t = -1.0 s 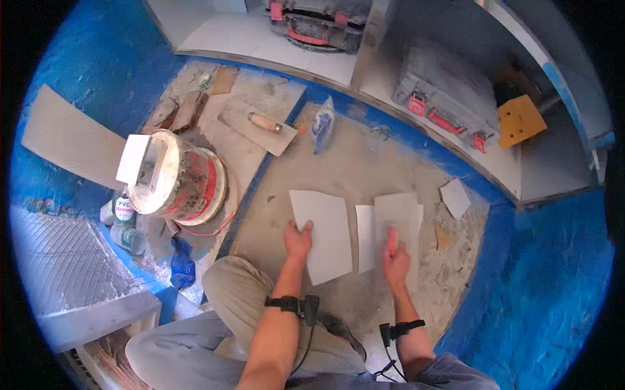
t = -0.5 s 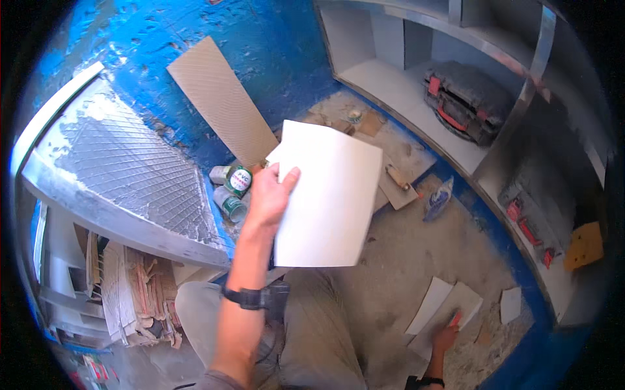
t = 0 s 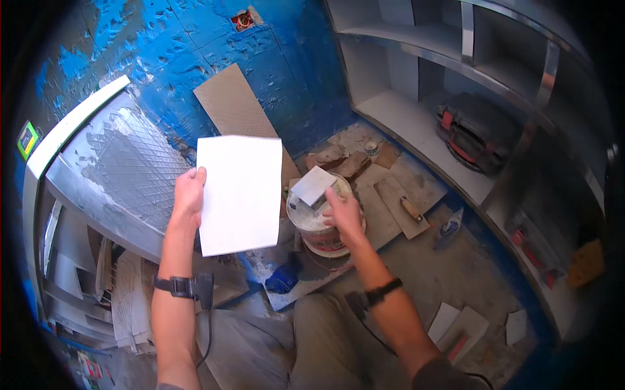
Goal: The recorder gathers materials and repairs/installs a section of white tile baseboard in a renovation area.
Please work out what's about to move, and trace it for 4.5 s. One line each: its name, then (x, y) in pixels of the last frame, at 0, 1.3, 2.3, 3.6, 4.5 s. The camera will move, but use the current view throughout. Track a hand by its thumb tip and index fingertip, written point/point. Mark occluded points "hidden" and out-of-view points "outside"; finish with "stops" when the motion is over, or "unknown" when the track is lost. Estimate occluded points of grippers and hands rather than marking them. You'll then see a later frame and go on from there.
large white cut tile: (240, 195) (328, 195) (325, 201) stops
small white square tile: (313, 185) (389, 248) (305, 191) (310, 195) (310, 195)
left hand: (208, 166)/(219, 170) (320, 245)/(315, 197) (308, 214)/(300, 178) (161, 110)/(149, 107) unknown
right hand: (335, 194)/(335, 197) (400, 248)/(396, 244) (436, 328)/(446, 322) (440, 296)/(444, 285) (441, 297)/(455, 279)

